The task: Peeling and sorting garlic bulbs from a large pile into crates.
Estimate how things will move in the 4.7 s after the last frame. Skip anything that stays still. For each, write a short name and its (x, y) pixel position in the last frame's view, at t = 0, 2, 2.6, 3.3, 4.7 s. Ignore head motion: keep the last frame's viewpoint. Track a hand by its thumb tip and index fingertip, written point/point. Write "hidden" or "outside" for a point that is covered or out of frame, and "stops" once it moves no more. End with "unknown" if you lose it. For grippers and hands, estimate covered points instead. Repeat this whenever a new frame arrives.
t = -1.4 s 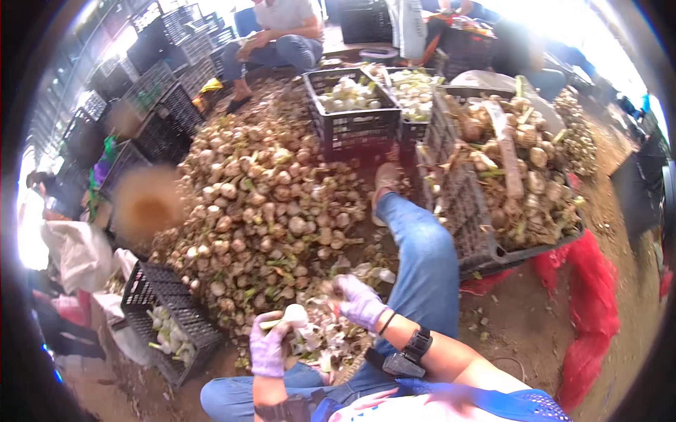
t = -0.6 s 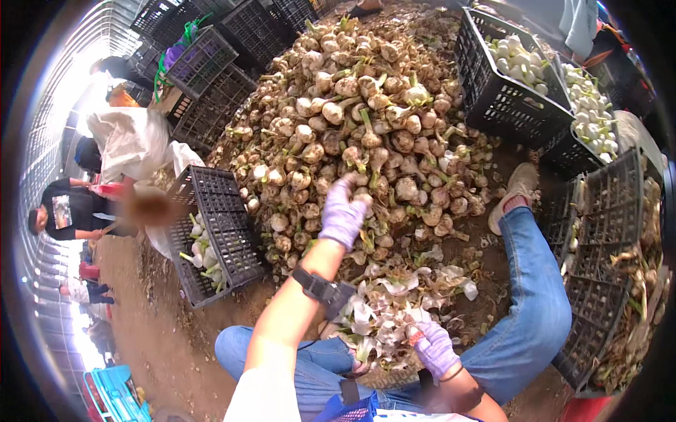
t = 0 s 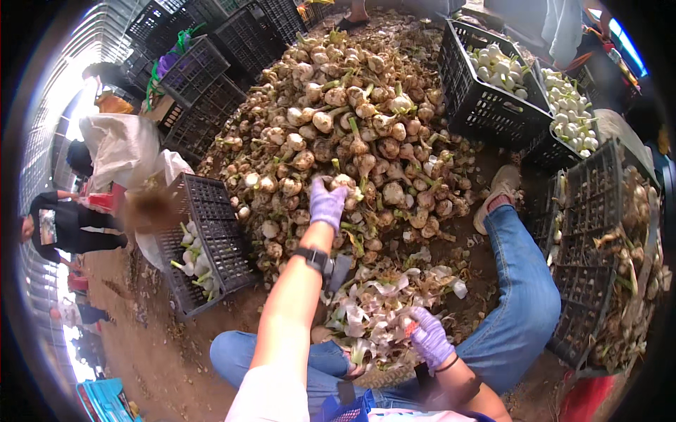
garlic bulb with short stem: (343, 187) (374, 364) (378, 342) (365, 367) (362, 361)
left hand: (347, 189)/(333, 179) (366, 390)/(365, 336) (339, 336)/(376, 325) (370, 397)/(366, 339) (352, 378)/(357, 332)
right hand: (403, 324)/(400, 312) (405, 370)/(398, 344) (398, 348)/(399, 326) (458, 346)/(462, 315) (387, 376)/(385, 350)

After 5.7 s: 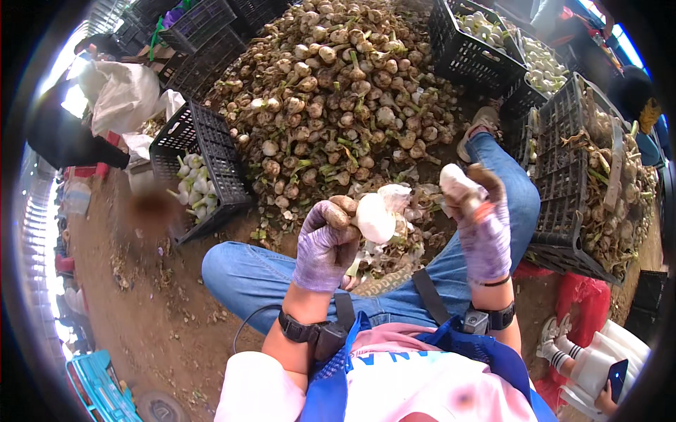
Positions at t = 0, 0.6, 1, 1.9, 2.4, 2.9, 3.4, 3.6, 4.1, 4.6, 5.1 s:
garlic bulb with short stem: (375, 217) (376, 225) (357, 217) hidden hidden hidden hidden hidden hidden hidden hidden
garlic bulb with green stem: hidden hidden hidden hidden (331, 134) (372, 217) (375, 229) (381, 223) (370, 223) (370, 224) (381, 215)
left hand: (353, 236)/(340, 226) (347, 233)/(339, 242) (340, 220)/(332, 221) (305, 111)/(290, 102) (338, 142)/(324, 120) (387, 250)/(357, 195) (387, 255)/(362, 211) (351, 220)/(388, 211) (355, 223)/(357, 194) (370, 234)/(361, 201) (356, 233)/(351, 203)
right hand: (473, 199)/(473, 176) (436, 212)/(432, 195) (406, 247)/(406, 238) (399, 228)/(403, 217) (389, 218)/(387, 211) (421, 212)/(408, 189) (414, 223)/(407, 208) (434, 236)/(418, 219) (416, 220)/(403, 210) (424, 217)/(407, 205) (475, 195)/(468, 176)

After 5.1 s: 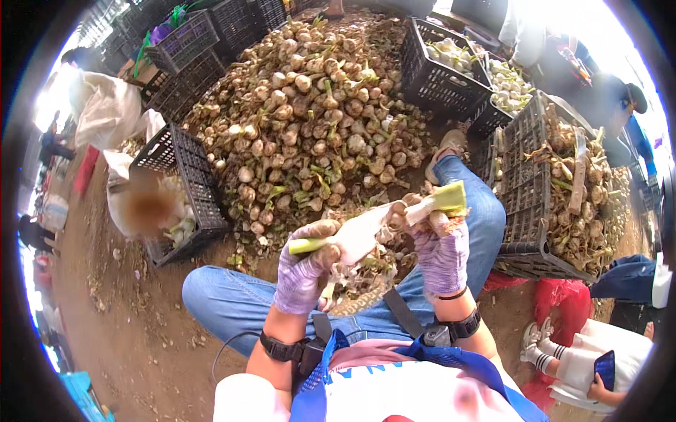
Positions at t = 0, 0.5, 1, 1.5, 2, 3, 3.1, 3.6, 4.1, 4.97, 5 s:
garlic bulb with green stem: (354, 238) (328, 224) (344, 238) (354, 253) (348, 243) (354, 243) (354, 248) (349, 254) (167, 180) hidden hidden
left hand: (332, 255)/(326, 228) (287, 233)/(306, 221) (332, 224)/(322, 230) (351, 238)/(334, 247) (361, 239)/(340, 247) (330, 259)/(317, 241) (330, 262)/(318, 245) (316, 248)/(316, 239) (192, 200)/(189, 199) (334, 211)/(334, 194) (338, 215)/(338, 194)
right hand: (441, 216)/(434, 198) (385, 252)/(387, 233) (366, 263)/(372, 237) (376, 252)/(373, 240) (370, 261)/(370, 248) (371, 273)/(386, 235) (386, 251)/(395, 235) (374, 260)/(367, 243) (374, 252)/(365, 240) (355, 239)/(354, 204) (357, 237)/(356, 206)

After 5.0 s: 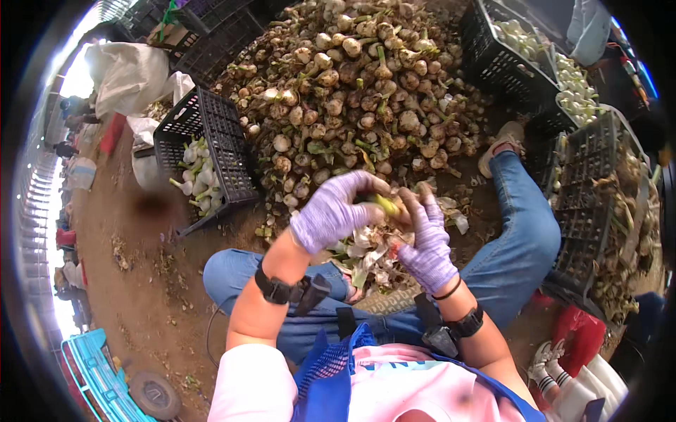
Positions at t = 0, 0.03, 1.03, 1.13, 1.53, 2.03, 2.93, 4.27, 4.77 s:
garlic bulb with long green stem: (395, 209) (399, 214) (393, 266) (395, 275) (390, 266) (400, 276) (389, 281) (391, 265) (401, 266)
left hand: (380, 209)/(381, 186) (385, 216)/(386, 189) (411, 291)/(393, 230) (413, 299)/(400, 239) (415, 305)/(383, 233) (415, 296)/(404, 257) (392, 288)/(403, 252) (410, 292)/(400, 240) (376, 291)/(379, 257)
right hand: (398, 238)/(403, 200) (401, 237)/(405, 203) (467, 256)/(471, 227) (493, 249)/(475, 231) (490, 263)/(483, 223) (438, 275)/(437, 241) (442, 290)/(429, 254) (420, 269)/(425, 249) (429, 251)/(427, 237)

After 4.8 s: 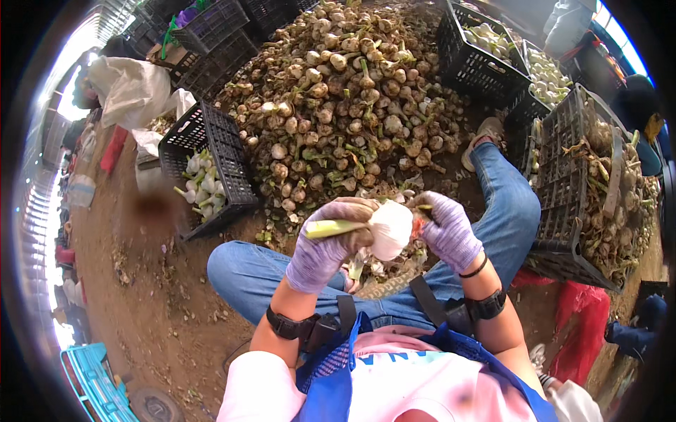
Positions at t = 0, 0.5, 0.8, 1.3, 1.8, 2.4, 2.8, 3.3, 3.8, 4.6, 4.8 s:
garlic bulb with long green stem: (388, 229) (356, 204) (381, 213) (265, 176) hidden hidden hidden hidden hidden hidden hidden
garlic bulb with yellow-green stem: hidden hidden hidden hidden hidden (375, 178) (380, 224) (376, 229) (381, 230) (375, 223) (382, 229)
left hand: (365, 242)/(365, 215) (328, 204)/(348, 196) (348, 214)/(357, 204) (242, 190)/(247, 185) (348, 149)/(348, 136) (386, 191)/(375, 164) (391, 248)/(380, 201) (347, 208)/(390, 212) (357, 221)/(370, 206) (396, 243)/(376, 198) (394, 256)/(386, 209)
right hand: (414, 222)/(410, 208) (483, 208)/(476, 164) (395, 236)/(403, 206) (398, 228)/(391, 214) (403, 223)/(402, 221) (409, 198)/(404, 188) (409, 216)/(402, 202) (419, 232)/(407, 212) (420, 216)/(411, 214) (400, 237)/(402, 212) (414, 225)/(412, 215)

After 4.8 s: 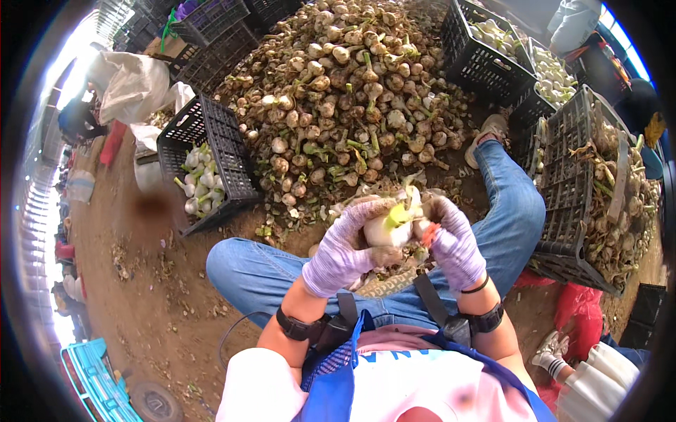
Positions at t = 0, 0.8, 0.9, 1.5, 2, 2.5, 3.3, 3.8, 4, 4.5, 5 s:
garlic bulb with yellow-green stem: (387, 229) (389, 224) (381, 223) (383, 214) (214, 167) hidden hidden hidden hidden hidden hidden
garlic bulb with green stem: (280, 165) (280, 165) (280, 165) (280, 165) (280, 165) (278, 172) (381, 222) (376, 234) (376, 234) (376, 233) (373, 227)
left hand: (398, 257)/(391, 208) (372, 232)/(372, 216) (357, 231)/(358, 214) (360, 215)/(364, 204) (211, 184)/(220, 178) (285, 170)/(273, 170) (391, 247)/(378, 193) (373, 257)/(374, 209) (372, 252)/(377, 206) (358, 223)/(371, 214) (374, 220)/(374, 202)
right hand: (420, 225)/(418, 214) (435, 209)/(437, 204) (462, 197)/(454, 186) (403, 230)/(409, 210) (398, 228)/(397, 219) (405, 225)/(392, 211) (410, 216)/(400, 198) (407, 227)/(398, 214) (404, 227)/(395, 218) (410, 229)/(402, 213) (447, 209)/(409, 205)

